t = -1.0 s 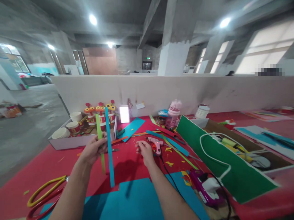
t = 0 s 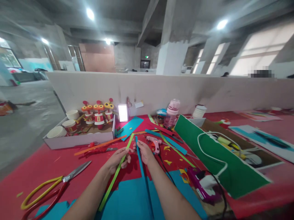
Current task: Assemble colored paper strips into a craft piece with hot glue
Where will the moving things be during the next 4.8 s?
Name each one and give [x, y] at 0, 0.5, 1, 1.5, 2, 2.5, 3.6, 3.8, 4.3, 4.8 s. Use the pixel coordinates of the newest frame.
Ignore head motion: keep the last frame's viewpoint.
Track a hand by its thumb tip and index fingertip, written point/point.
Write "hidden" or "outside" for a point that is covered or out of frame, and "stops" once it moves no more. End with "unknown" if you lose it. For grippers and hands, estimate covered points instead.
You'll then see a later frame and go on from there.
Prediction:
lime green paper strip: [120, 165] [120, 165] [130, 180] [116, 176] [115, 177] [116, 178] [112, 180] [112, 181] stops
blue paper strip: [142, 172] [144, 175] [143, 179] [145, 179] [144, 187] stops
pink hot glue gun: [155, 142] [155, 142] [155, 142] [155, 142] [155, 142] [155, 141] [139, 144] [139, 143] [124, 109] [145, 150]
left hand: [130, 149]/[134, 151] [129, 149]/[131, 155] [132, 151]/[132, 154] [130, 149]/[129, 151] [128, 148]/[127, 151] [128, 149]/[128, 151] [128, 149]/[128, 151] stops
right hand: [137, 141]/[136, 142] [137, 140]/[135, 144] [130, 148]/[131, 149] [135, 143]/[133, 145] [146, 139]/[146, 140] [155, 141]/[158, 147] [141, 150]/[141, 151] [141, 148]/[141, 151] [123, 113]/[124, 114] [146, 156]/[144, 155]

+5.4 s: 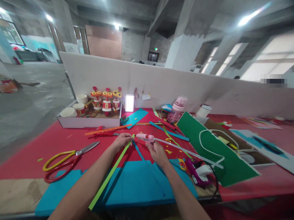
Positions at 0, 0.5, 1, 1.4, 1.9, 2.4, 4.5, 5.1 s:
lime green paper strip: [117, 163] [117, 163] [117, 163] [117, 163] [117, 163] [117, 163] [86, 143] [56, 176]
pink hot glue gun: [147, 138] [147, 138] [147, 138] [146, 137] [147, 138] [146, 137] [158, 137] [158, 137]
right hand: [148, 143]/[146, 140] [147, 143]/[145, 141] [147, 143]/[146, 140] [147, 143]/[146, 139] [147, 143]/[146, 139] [148, 142]/[146, 139] [115, 108]/[106, 112] [59, 157]/[46, 171]

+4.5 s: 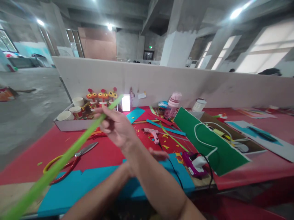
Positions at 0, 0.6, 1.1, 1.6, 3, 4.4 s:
lime green paper strip: [80, 142] [54, 175] [115, 163] [124, 169] [115, 155] [116, 160]
blue paper strip: [140, 161] [140, 161] [140, 161] [140, 161] [148, 151] [141, 153]
right hand: [107, 107]/[99, 112] [56, 157]/[44, 170] [123, 131]/[115, 138] [122, 141]/[120, 150] [135, 131]/[131, 133] [131, 135]/[132, 138]

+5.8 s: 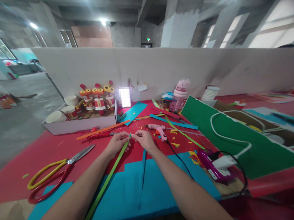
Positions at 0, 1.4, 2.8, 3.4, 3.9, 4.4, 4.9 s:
lime green paper strip: [115, 167] [118, 167] [152, 172] [153, 171] [155, 170] [151, 159] [159, 127]
blue paper strip: [144, 163] [150, 163] [143, 120] [135, 123] [134, 123] [124, 119] [125, 121]
left hand: [132, 138]/[131, 137] [126, 135]/[125, 137] [131, 138]/[129, 139] [130, 138]/[128, 139] [129, 140]/[127, 141] [121, 132]/[118, 134] [131, 136]/[128, 138]
right hand: [131, 134]/[134, 138] [133, 133]/[133, 139] [126, 142]/[128, 142] [126, 142]/[130, 142] [128, 139]/[131, 140] [137, 138]/[133, 138] [131, 133]/[132, 137]

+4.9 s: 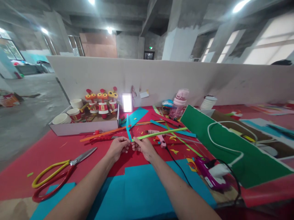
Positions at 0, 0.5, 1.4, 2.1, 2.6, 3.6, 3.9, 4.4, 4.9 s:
lime green paper strip: [159, 133] [163, 133] [159, 138] [105, 133] [107, 125] [110, 122] [117, 123] [117, 120] [119, 120]
blue paper strip: [128, 126] [128, 126] [128, 127] [135, 127] [141, 129] [142, 129] [143, 129] [151, 128] [155, 132]
right hand: [133, 137]/[133, 141] [131, 144]/[132, 143] [131, 142]/[132, 143] [132, 140]/[134, 140] stops

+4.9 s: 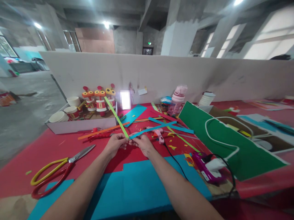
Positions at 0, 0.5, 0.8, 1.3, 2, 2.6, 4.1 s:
lime green paper strip: [117, 117] [116, 118] [120, 119] [133, 114] [140, 114] [143, 115] [149, 125]
blue paper strip: [153, 129] [161, 142] [141, 172] [96, 139] [100, 131] [103, 126] [113, 114]
right hand: [131, 137]/[131, 137] [130, 138]/[130, 137] [129, 138]/[129, 137] [133, 134]/[134, 134] [131, 136]/[132, 136] [130, 136]/[132, 137] [157, 120]/[155, 126]

